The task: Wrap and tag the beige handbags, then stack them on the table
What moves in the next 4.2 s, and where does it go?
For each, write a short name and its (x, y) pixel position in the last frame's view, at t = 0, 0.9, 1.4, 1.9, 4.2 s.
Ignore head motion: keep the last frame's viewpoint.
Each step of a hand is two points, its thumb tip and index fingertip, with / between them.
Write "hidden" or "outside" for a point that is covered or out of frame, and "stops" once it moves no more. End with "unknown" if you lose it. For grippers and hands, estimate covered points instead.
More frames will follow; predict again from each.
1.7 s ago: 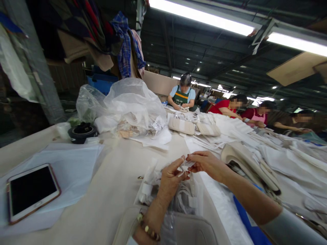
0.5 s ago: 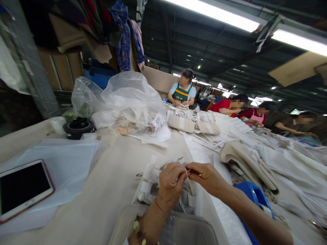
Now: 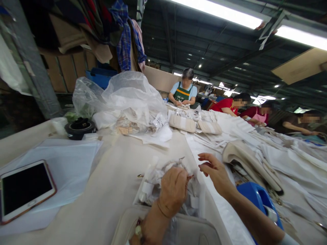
beige handbag with wrapped straps: (175, 225) (175, 225) outside outside outside
left hand: (188, 176)/(190, 176) (189, 175)/(186, 168) (188, 171)/(189, 167) (150, 199)/(149, 179) (182, 216)/(201, 202)
right hand: (198, 168)/(195, 159) (196, 153)/(200, 158) (181, 235)/(182, 206) (184, 233)/(186, 206) (323, 241)/(298, 218)

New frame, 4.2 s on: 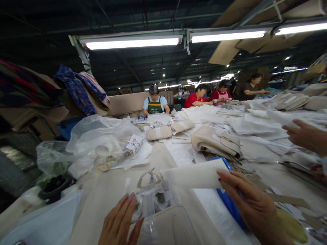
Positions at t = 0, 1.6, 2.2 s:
beige handbag with wrapped straps: (157, 225) (163, 244) (161, 218)
white foam sheet: (197, 175) (222, 223) (191, 214)
left hand: (143, 219)/(141, 200) outside/(182, 231) outside
right hand: (221, 182)/(214, 174) (227, 235)/outside (195, 239)/(200, 240)

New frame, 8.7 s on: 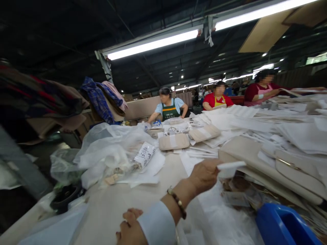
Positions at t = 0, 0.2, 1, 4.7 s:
white foam sheet: (230, 168) (178, 153) (106, 237) outside
left hand: (217, 168)/(222, 168) (165, 149)/(169, 149) outside/(95, 243) outside

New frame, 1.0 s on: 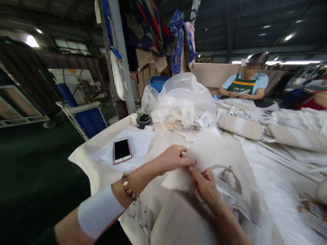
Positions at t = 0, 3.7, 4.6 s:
beige handbag with wrapped straps: (192, 219) (181, 205) (194, 217)
white foam sheet: (199, 160) (171, 193) hidden
left hand: (197, 163)/(189, 158) (162, 211)/(162, 222) unknown
right hand: (190, 163)/(183, 162) (178, 188)/(179, 176) (171, 176)/(178, 181)

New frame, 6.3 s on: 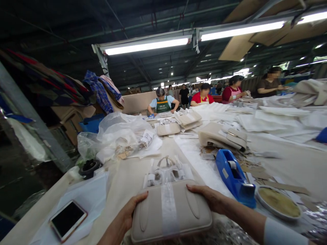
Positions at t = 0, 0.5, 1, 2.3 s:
beige handbag with wrapped straps: (170, 204) (168, 197) (168, 141) (170, 116)
right hand: (188, 186)/(184, 194) (189, 187)/(185, 193) (178, 126)/(178, 129) (249, 129)/(254, 133)

